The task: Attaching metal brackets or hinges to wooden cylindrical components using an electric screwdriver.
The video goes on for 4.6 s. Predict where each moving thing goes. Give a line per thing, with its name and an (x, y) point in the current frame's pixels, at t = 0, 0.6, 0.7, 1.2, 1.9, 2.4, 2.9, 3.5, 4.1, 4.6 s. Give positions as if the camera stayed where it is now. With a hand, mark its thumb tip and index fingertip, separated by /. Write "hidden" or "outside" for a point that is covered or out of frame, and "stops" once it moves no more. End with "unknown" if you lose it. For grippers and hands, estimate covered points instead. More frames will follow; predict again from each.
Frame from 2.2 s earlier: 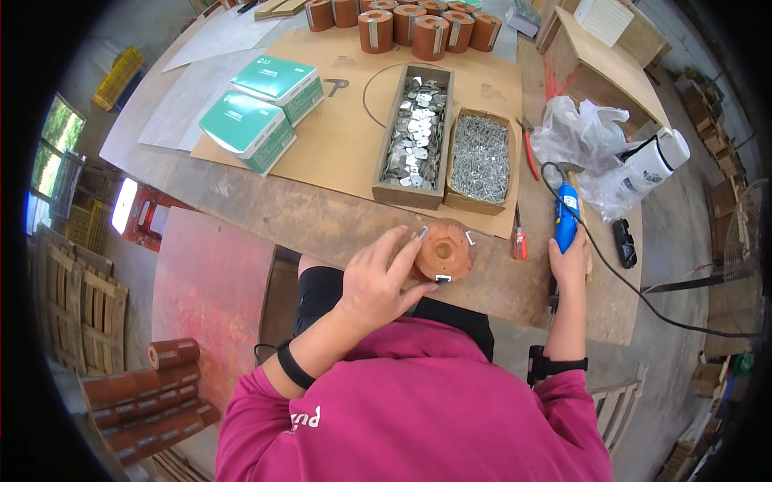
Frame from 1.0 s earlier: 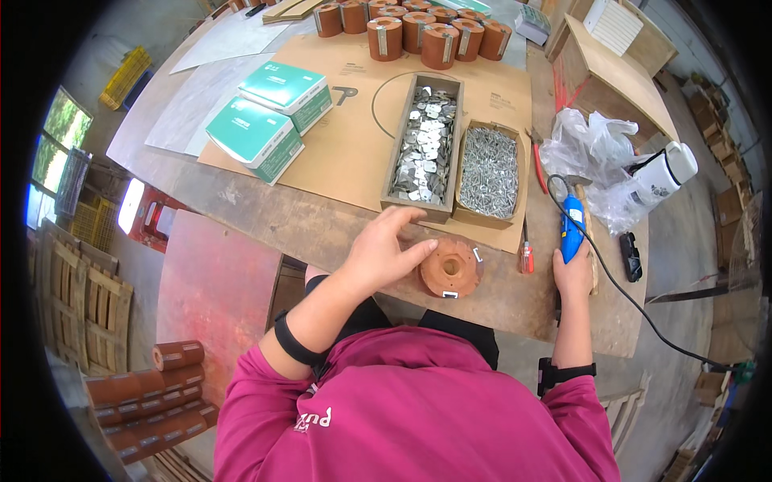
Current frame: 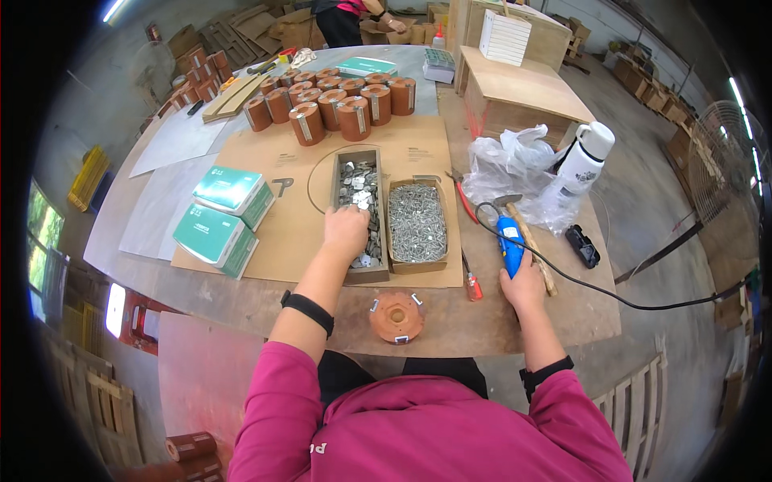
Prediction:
blue electric screwdriver: (511, 249) (511, 249) (511, 249) (511, 249) (511, 249) (511, 249) (511, 249) (509, 244) (571, 250) (525, 307)
small silver screw: hidden hidden hidden hidden hidden hidden hidden hidden (389, 323) (399, 348)
left hand: (360, 225)/(360, 224) (381, 308)/(386, 300) (386, 329)/(391, 321) (399, 346)/(396, 329) (401, 349)/(398, 329) (394, 347)/(390, 325) (408, 243)/(409, 226) (409, 241)/(404, 236) (388, 329)/(389, 318) (407, 355)/(399, 345)

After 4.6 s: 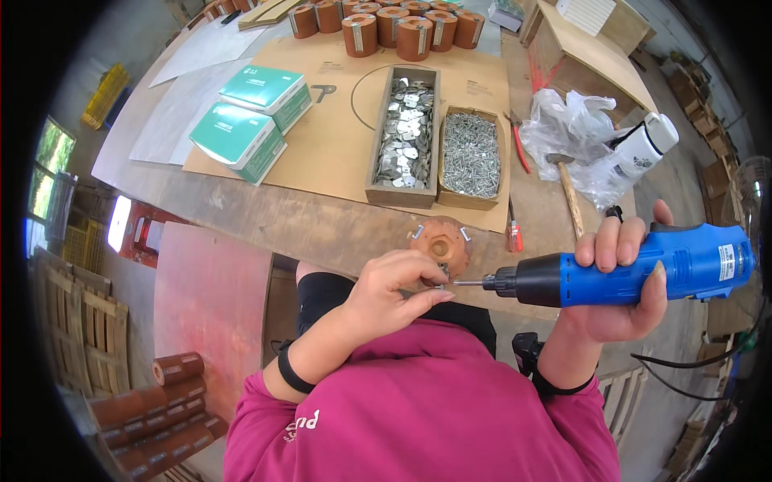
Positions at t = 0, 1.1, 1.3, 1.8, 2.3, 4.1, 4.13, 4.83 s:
blue electric screwdriver: (627, 269) (589, 250) (585, 248) (568, 210) (558, 193) (605, 238) (602, 240) (596, 240)
small metal plate: (443, 270) (443, 274) (443, 273) (445, 269) (445, 269) (443, 268) (443, 269) (442, 242)
small silver screw: (440, 286) (449, 268) (446, 268) (432, 268) hidden hidden hidden hidden
left hand: (446, 296)/(441, 283) (442, 294)/(448, 263) (444, 295)/(450, 264) (446, 288)/(444, 247) (444, 281)/(442, 255) (442, 282)/(441, 255) (442, 282)/(440, 255) (433, 273)/(439, 252)
right hand: (665, 279)/(658, 190) (521, 246)/(573, 159) (503, 244)/(557, 161) (490, 216)/(536, 163) (487, 207)/(521, 151) (584, 225)/(605, 206) (581, 226)/(603, 209) (566, 231)/(592, 215)

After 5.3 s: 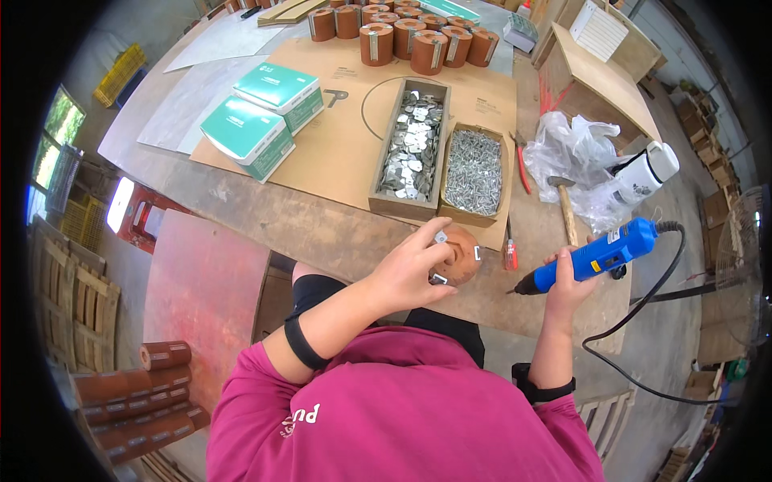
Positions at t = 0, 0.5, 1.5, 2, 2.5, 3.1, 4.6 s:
blue electric screwdriver: (590, 259) (591, 265) (589, 263) (588, 262) (588, 257) (587, 259) (636, 271)
left hand: (450, 290)/(447, 258) (425, 169)/(425, 149) (440, 261)/(448, 252) (437, 279)/(446, 252) (444, 286)/(450, 260) (441, 287)/(447, 264) (475, 239)/(475, 232)
right hand: (563, 251)/(588, 238) (568, 255)/(594, 241) (564, 253)/(593, 239) (561, 253)/(590, 240) (557, 250)/(586, 237) (557, 251)/(584, 239) (636, 257)/(647, 224)

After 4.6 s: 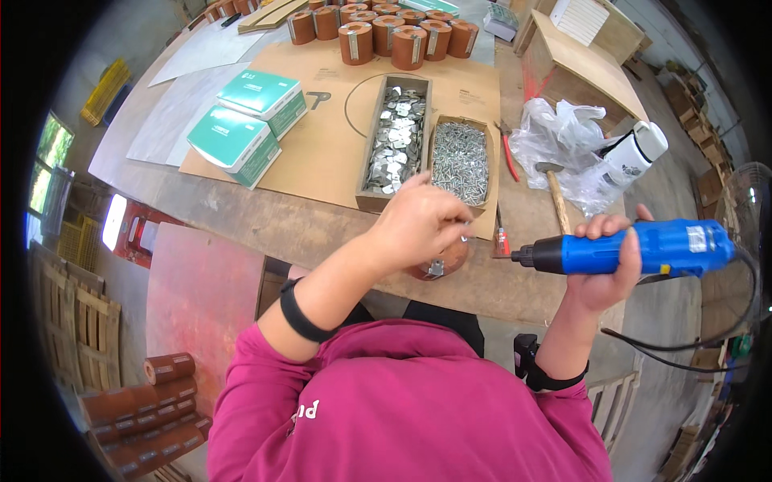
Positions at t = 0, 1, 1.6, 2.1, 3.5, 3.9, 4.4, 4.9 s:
brown wooden cylinder: (439, 255) (439, 255) (433, 247) (432, 245) (439, 245) (439, 245) (442, 245) (423, 245)
blue electric screwdriver: (627, 251) (612, 278) (599, 240) (584, 224) (565, 190) (568, 191) (597, 222) (584, 240)
small metal plate: (435, 268) hidden (436, 270) (437, 270) (442, 268) (440, 266) (439, 266) (428, 249)
small silver screw: (464, 237) (444, 266) (441, 263) hidden hidden hidden hidden hidden
left hand: (462, 230)/(462, 223) (450, 275)/(441, 263) (437, 282)/(450, 260) (435, 285)/(444, 258) (450, 279)/(441, 253) (448, 278)/(440, 251) (443, 278)/(439, 249) (434, 279)/(423, 249)
right hand: (626, 237)/(635, 203) (610, 280)/(642, 199) (527, 239)/(579, 161) (486, 228)/(543, 168) (467, 216)/(510, 164) (473, 215)/(516, 161) (557, 210)/(592, 188) (555, 229)/(584, 215)

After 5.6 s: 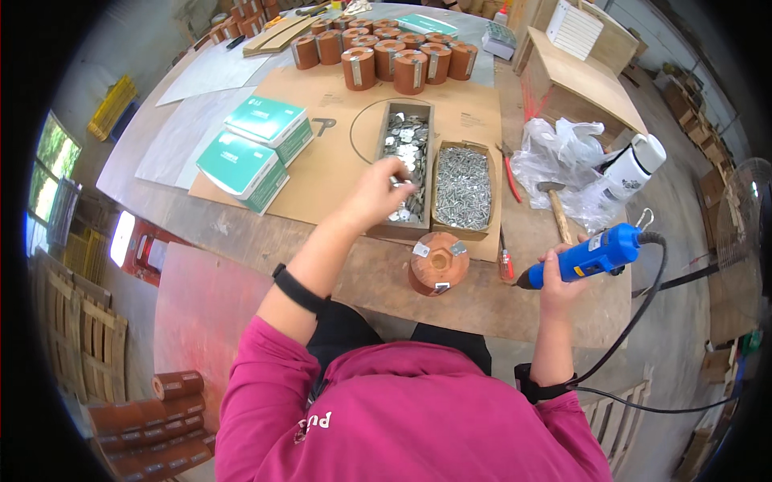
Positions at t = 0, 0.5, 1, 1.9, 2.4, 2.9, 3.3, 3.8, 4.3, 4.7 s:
blue electric screwdriver: (583, 259) (587, 263) (588, 263) (588, 264) (589, 265) (585, 258) (566, 249) (564, 228) (566, 224) (645, 276)
left hand: (413, 194)/(407, 182) (388, 189)/(393, 188) (436, 234)/(443, 224) (444, 293)/(440, 275) (444, 292)/(439, 276) (460, 203)/(458, 186) (440, 211)/(435, 202) (440, 176)/(437, 172) (419, 184)/(422, 177) (451, 269)/(460, 261)
right hand: (549, 254)/(580, 237) (553, 256)/(585, 240) (558, 255)/(588, 239) (560, 254)/(588, 239) (561, 254)/(589, 239) (555, 250)/(584, 235) (530, 253)/(543, 247) (541, 238)/(573, 227) (542, 239)/(577, 226) (622, 264)/(642, 237)

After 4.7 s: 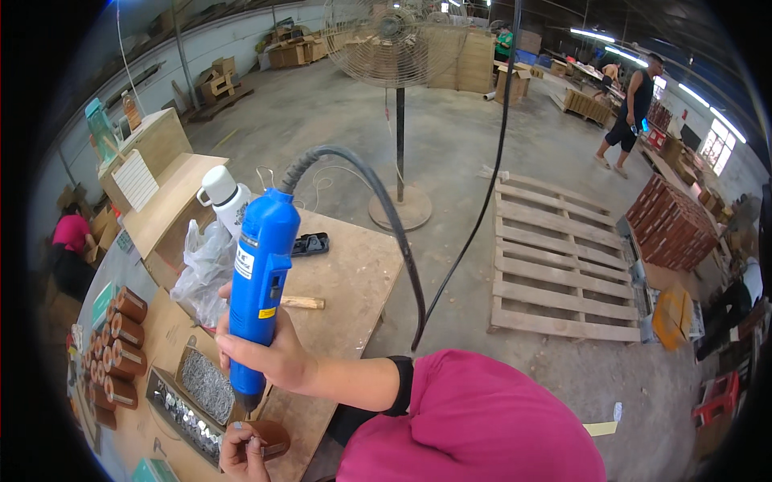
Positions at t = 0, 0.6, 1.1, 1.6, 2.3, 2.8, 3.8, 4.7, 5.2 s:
brown wooden cylinder: (268, 439) (268, 439) (268, 439) (268, 439) (268, 439) (268, 439) (251, 436) (256, 434) (262, 429)
blue electric screwdriver: (258, 295) (261, 309) (232, 330) (188, 375) (171, 400) (168, 397) (164, 401) (176, 402) (169, 399)
left hand: (254, 438)/(247, 431) (264, 438)/(258, 431) (266, 439)/(262, 432) (266, 448)/(261, 444) (270, 452)/(267, 452) (272, 446)/(265, 445) (271, 462)/(258, 444) (275, 450)/(254, 440) (284, 435)/(258, 438)
right hand: (223, 344)/(221, 292) (230, 366)/(221, 307) (222, 405)/(198, 336) (201, 442)/(173, 395) (198, 463)/(179, 428) (195, 462)/(161, 398) (187, 449)/(169, 427) (202, 455)/(167, 415) (198, 450)/(165, 413)

